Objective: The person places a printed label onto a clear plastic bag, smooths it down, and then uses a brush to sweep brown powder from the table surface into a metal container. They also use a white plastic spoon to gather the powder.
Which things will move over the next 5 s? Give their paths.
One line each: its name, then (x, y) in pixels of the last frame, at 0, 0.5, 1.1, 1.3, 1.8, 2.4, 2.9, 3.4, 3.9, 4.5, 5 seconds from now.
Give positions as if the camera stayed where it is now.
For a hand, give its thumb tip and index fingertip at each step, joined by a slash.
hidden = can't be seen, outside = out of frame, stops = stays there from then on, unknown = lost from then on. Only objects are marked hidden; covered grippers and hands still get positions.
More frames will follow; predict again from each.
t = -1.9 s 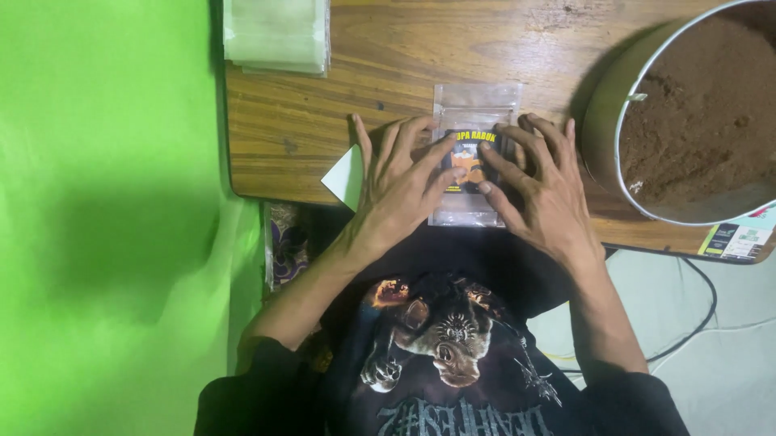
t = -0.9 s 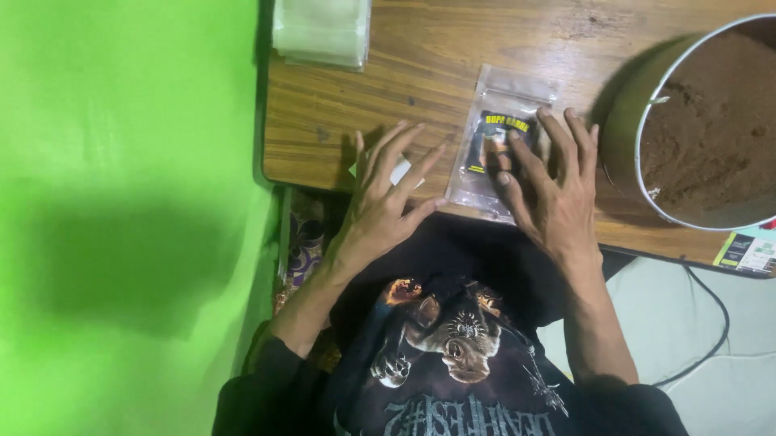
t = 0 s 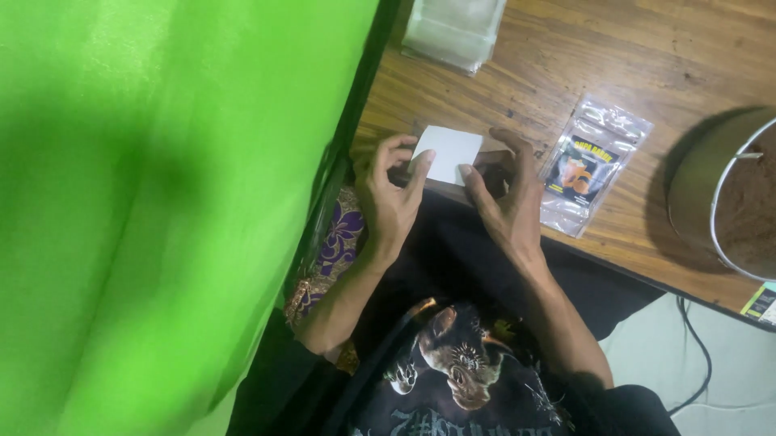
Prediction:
white label backing paper: (447, 155) (426, 126) (435, 110) (433, 108) (435, 112) (437, 105) (431, 102) (434, 97) (429, 89) (422, 60) (422, 60)
left hand: (432, 153)/(412, 141) (420, 121)/(402, 111) (436, 147)/(425, 118) (441, 142)/(426, 103) (425, 132)/(425, 100) (416, 140)/(424, 123) (413, 131)/(414, 113) (415, 121)/(412, 104) (423, 127)/(428, 108) (551, 160)/(569, 143) (735, 225)/(746, 220)
right hand: (466, 166)/(495, 129) (432, 171)/(434, 136) (444, 146)/(441, 113) (433, 146)/(444, 111) (428, 143)/(451, 110) (425, 143)/(449, 126) (450, 142)/(456, 130) (450, 139)/(458, 130) (454, 147)/(468, 139) (601, 182)/(601, 180) outside

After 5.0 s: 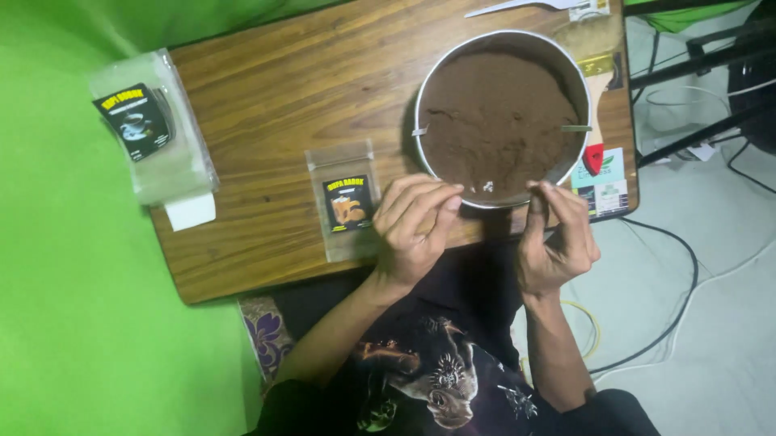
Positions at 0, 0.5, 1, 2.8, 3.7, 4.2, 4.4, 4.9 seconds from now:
clear plastic bag with Dupa Rabuk label: (347, 201) (347, 201) (347, 201) (195, 343) (204, 332) (220, 311) (224, 306) (230, 299)
wide brush with red-tipped handle: (594, 85) (589, 96) (608, 97) (290, 270) (365, 208) (338, 226) (376, 159) (396, 162)
left hand: (459, 193)/(460, 187) (535, 144)/(539, 136) (489, 172)/(475, 178) (179, 326)/(165, 317) (186, 310)/(178, 298) (199, 287)/(187, 275) (203, 285)/(191, 273) (204, 276)/(201, 262)
right hand: (535, 186)/(539, 182) (573, 151)/(595, 147) (607, 171)/(634, 165) (332, 243)/(321, 231) (414, 182)/(415, 155) (387, 196)/(386, 178) (421, 145)/(428, 140) (442, 165)/(454, 157)

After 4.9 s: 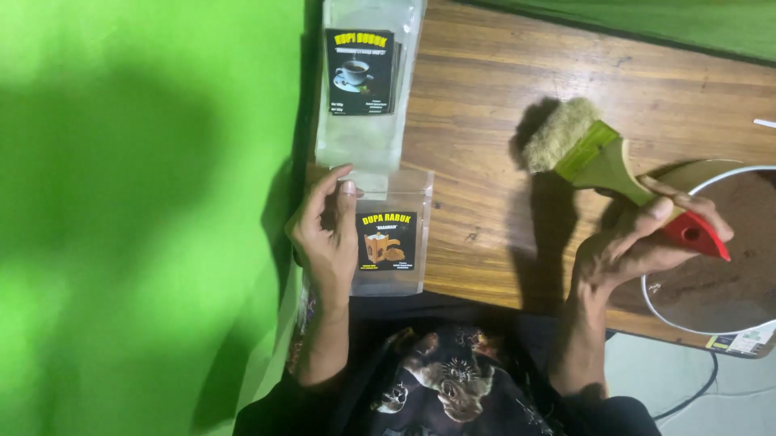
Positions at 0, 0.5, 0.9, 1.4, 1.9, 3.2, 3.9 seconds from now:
clear plastic bag with Dupa Rabuk label: (389, 235) (385, 228) (362, 228) (354, 246) (328, 254) (380, 203) (401, 193)
wide brush with red-tipped handle: (610, 167) (586, 205) (599, 191) (574, 206) (507, 244) (516, 246) (608, 239)
left hand: (350, 185)/(350, 167) (343, 180)/(342, 161) (316, 183)/(306, 162) (312, 198)/(300, 179) (275, 214)/(266, 196) (383, 216)/(355, 193) (447, 207)/(442, 190)
right hand: (660, 199)/(674, 195) (623, 238)/(644, 230) (632, 216)/(656, 217) (611, 231)/(635, 232) (562, 260)/(581, 247) (584, 233)/(596, 226) (630, 263)/(647, 265)

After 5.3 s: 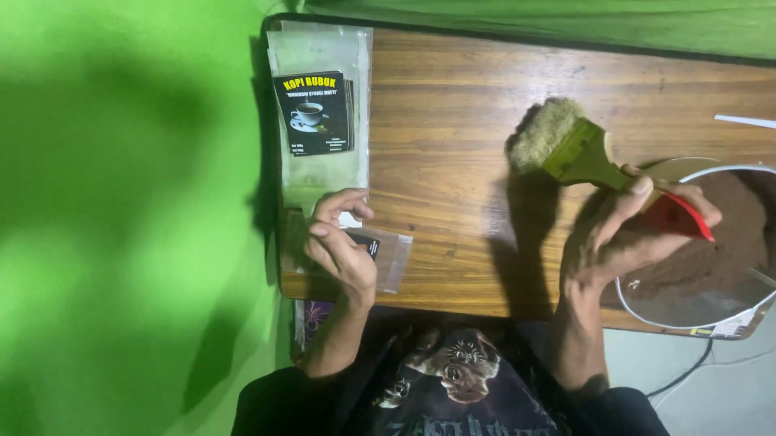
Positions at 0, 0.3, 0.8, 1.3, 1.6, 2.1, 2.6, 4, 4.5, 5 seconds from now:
wide brush with red-tipped handle: (594, 161) (445, 136) (448, 104) (567, 134) (606, 163) (575, 164) (688, 138) (654, 216) (558, 197) (563, 162)
metal container of brown powder: (703, 252) (703, 252) (703, 252) (703, 252) (703, 252) (703, 252) (703, 252) (597, 289) (505, 283) (524, 287)
left hand: (316, 230)/(363, 193) (340, 205)/(365, 180) (344, 193)/(378, 167) (441, 153)/(454, 116) (465, 143)/(473, 103) (469, 130)/(479, 91) (499, 154)/(505, 110) (505, 269)/(495, 232) (400, 310)/(413, 230) (452, 217)/(444, 212)
right hand: (646, 181)/(654, 186) (487, 148)/(506, 146) (498, 114)/(519, 111) (610, 154)/(633, 157) (630, 160)/(655, 161) (604, 167)/(630, 178) (721, 149)/(742, 174) (743, 265)/(733, 241) (634, 226)/(627, 215) (618, 181)/(642, 184)

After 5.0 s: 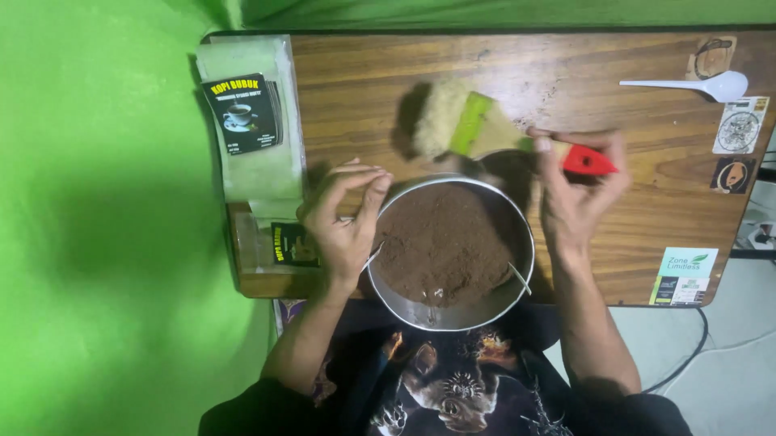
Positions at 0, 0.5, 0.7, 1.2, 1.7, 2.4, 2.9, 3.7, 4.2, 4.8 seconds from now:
wide brush with red-tipped handle: (495, 133) (569, 173) (519, 156) (538, 152) (590, 131) (622, 98) (597, 137) (709, 105) (732, 100) (628, 138)
white plastic spoon: (696, 85) (696, 85) (696, 85) (696, 85) (696, 85) (696, 85) (696, 85) (640, 65) (655, 48) (617, 18)
left hand: (388, 184)/(379, 177) (384, 146)/(392, 141) (366, 137)/(397, 137) (395, 155)/(406, 142) (413, 124)/(423, 96) (520, 115)/(530, 100) (515, 133)/(535, 93) (585, 76)/(589, 56) (577, 50)/(580, 43) (526, 43)/(525, 39)
right hand: (545, 143)/(568, 144) (613, 179)/(647, 199) (569, 166)/(597, 174) (585, 158)/(620, 166) (653, 146)/(690, 163) (651, 133)/(667, 161) (626, 175)/(638, 200) (729, 138)/(732, 173) (750, 136)/(751, 174) (648, 164)/(657, 187)

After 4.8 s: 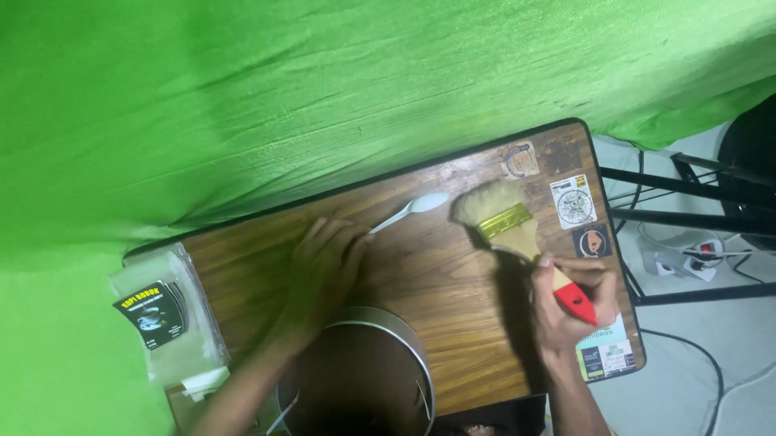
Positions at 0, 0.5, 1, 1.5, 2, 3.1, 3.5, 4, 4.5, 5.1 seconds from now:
wide brush with red-tipped handle: (515, 236) (502, 230) (444, 242) (399, 252) (478, 282) (447, 243) (525, 249) (538, 247) (548, 256) (560, 264)
white plastic spoon: (412, 208) (392, 225) (379, 229) (321, 244) (321, 243) (406, 247) (423, 239) (447, 237) (472, 236) (491, 242)
left hand: (372, 234)/(371, 231) (361, 249)/(360, 248) (352, 261)/(349, 260) (313, 285)/(309, 281) (314, 289)/(309, 284) (362, 277)/(360, 269) (382, 266)/(372, 256) (393, 265)/(396, 259) (413, 262)/(413, 257) (424, 267)/(425, 264)
right hand: (544, 252)/(562, 270) (527, 249)/(549, 260) (473, 264)/(496, 264) (430, 260)/(449, 259) (505, 303)/(533, 308) (475, 253)/(496, 260) (557, 261)/(579, 280) (576, 263)/(597, 284) (583, 276)/(602, 300) (594, 286)/(611, 309)

